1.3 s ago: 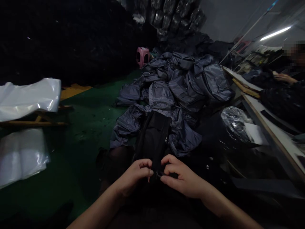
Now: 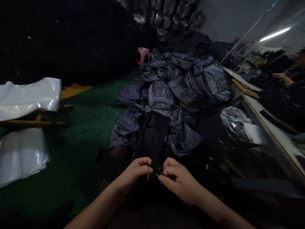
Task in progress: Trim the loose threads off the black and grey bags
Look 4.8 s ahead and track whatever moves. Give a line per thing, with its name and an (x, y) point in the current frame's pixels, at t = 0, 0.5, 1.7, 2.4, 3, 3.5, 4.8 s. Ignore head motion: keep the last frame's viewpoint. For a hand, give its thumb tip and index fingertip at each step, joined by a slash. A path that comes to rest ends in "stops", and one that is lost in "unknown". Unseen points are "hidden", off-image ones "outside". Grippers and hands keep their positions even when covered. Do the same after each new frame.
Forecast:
thread snips and lighter: (160, 175) (160, 178) (159, 167) (162, 169) (166, 169) (166, 166) (164, 168)
left hand: (154, 171)/(153, 171) (154, 171)/(152, 171) (155, 167)/(154, 165) (155, 167)/(153, 166) (157, 167)/(157, 162) (157, 171)/(155, 165) (152, 167)/(151, 167)
right hand: (161, 179)/(168, 184) (163, 180)/(166, 186) (160, 168)/(164, 177) (165, 170)/(164, 177) (167, 167)/(166, 176) (161, 165)/(157, 162) (166, 170)/(166, 176)

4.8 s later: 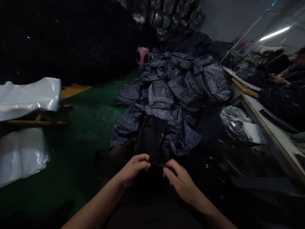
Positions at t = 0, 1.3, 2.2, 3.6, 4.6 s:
black backpack: (150, 154) (151, 153) (150, 152) (150, 151) (148, 141)
thread snips and lighter: (163, 167) (157, 166) (159, 165) (159, 160) (157, 152)
left hand: (151, 166)/(150, 166) (152, 165)/(151, 165) (152, 165)/(151, 165) (149, 163)/(150, 162) (149, 149)/(150, 150)
right hand: (165, 169)/(166, 174) (158, 169)/(162, 174) (161, 169)/(162, 172) (152, 169)/(155, 165) (150, 156)/(154, 155)

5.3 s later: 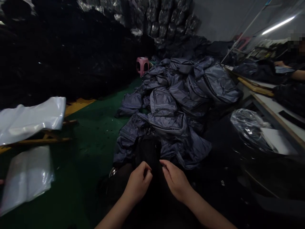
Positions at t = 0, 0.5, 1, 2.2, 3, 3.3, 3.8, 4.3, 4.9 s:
black backpack: (150, 167) (151, 166) (146, 177) (133, 206) (123, 200) (132, 202) (147, 205) (148, 208) (137, 210)
thread snips and lighter: (163, 166) (168, 163) (172, 161) (172, 155) (171, 160) (179, 157) hidden hidden (178, 177)
left hand: (149, 171)/(151, 173) (150, 171)/(152, 173) (126, 157)/(120, 149) (99, 165)/(107, 158) (78, 161)/(92, 152) (88, 157)/(100, 151) (125, 206)/(115, 191) (118, 217)/(124, 197) outside
right hand: (164, 169)/(160, 163) (160, 171)/(159, 171) (166, 162)/(168, 158) (165, 154)/(166, 161) (161, 162)/(163, 160) (171, 157)/(169, 152) (176, 159)/(166, 159) (177, 161)/(168, 158) (167, 181)/(162, 172)

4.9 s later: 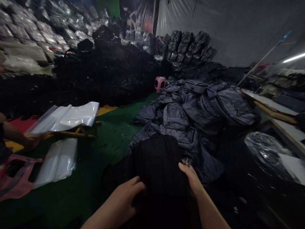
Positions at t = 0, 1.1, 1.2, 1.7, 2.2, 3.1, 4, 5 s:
black backpack: (157, 178) (150, 180) (153, 178) (163, 171) (158, 165) (151, 157) (160, 167) (161, 170)
thread snips and lighter: (187, 163) (181, 169) (188, 163) (190, 145) (198, 139) (185, 148) (192, 167) (195, 171)
left hand: (135, 205)/(146, 196) (129, 134)/(127, 137) (127, 140)/(126, 142) (143, 174)/(141, 201) (135, 155)/(135, 151) (125, 146)/(134, 144) (142, 163)/(141, 158) (143, 171)/(144, 171)
right hand: (179, 163)/(175, 160) (173, 170)/(170, 173) (180, 160)/(176, 162) (184, 142)/(178, 143) (193, 133)/(191, 145) (178, 147)/(180, 153) (183, 164)/(178, 160) (184, 168)/(179, 164)

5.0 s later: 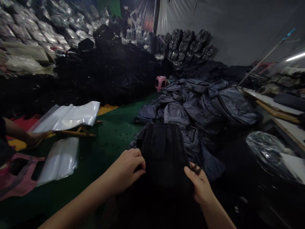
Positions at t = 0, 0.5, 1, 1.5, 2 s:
black backpack: (162, 169) (162, 169) (162, 170) (164, 171) (156, 164)
thread snips and lighter: (195, 170) (196, 170) (194, 171) (198, 170) (186, 154)
left hand: (144, 170)/(145, 170) (141, 179)/(140, 180) (137, 176)/(139, 176) (103, 150)/(97, 145) (136, 149)/(142, 154)
right hand: (185, 167)/(180, 163) (186, 167)/(181, 166) (184, 169)/(180, 166) (188, 166)/(184, 162) (177, 152)/(173, 153)

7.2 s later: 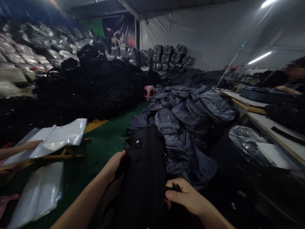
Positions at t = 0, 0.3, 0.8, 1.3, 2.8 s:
black backpack: (143, 178) (154, 179) (159, 180) (158, 181) (151, 177)
thread snips and lighter: (175, 188) (180, 183) (193, 183) (194, 176) (177, 174)
left hand: (130, 154)/(131, 157) (139, 170)/(138, 178) (142, 167)/(143, 166) (142, 166)/(141, 163) (138, 155)/(140, 157)
right hand: (166, 195)/(168, 204) (172, 187)/(170, 195) (186, 176)/(184, 181) (192, 169)/(186, 176) (173, 177)/(171, 175)

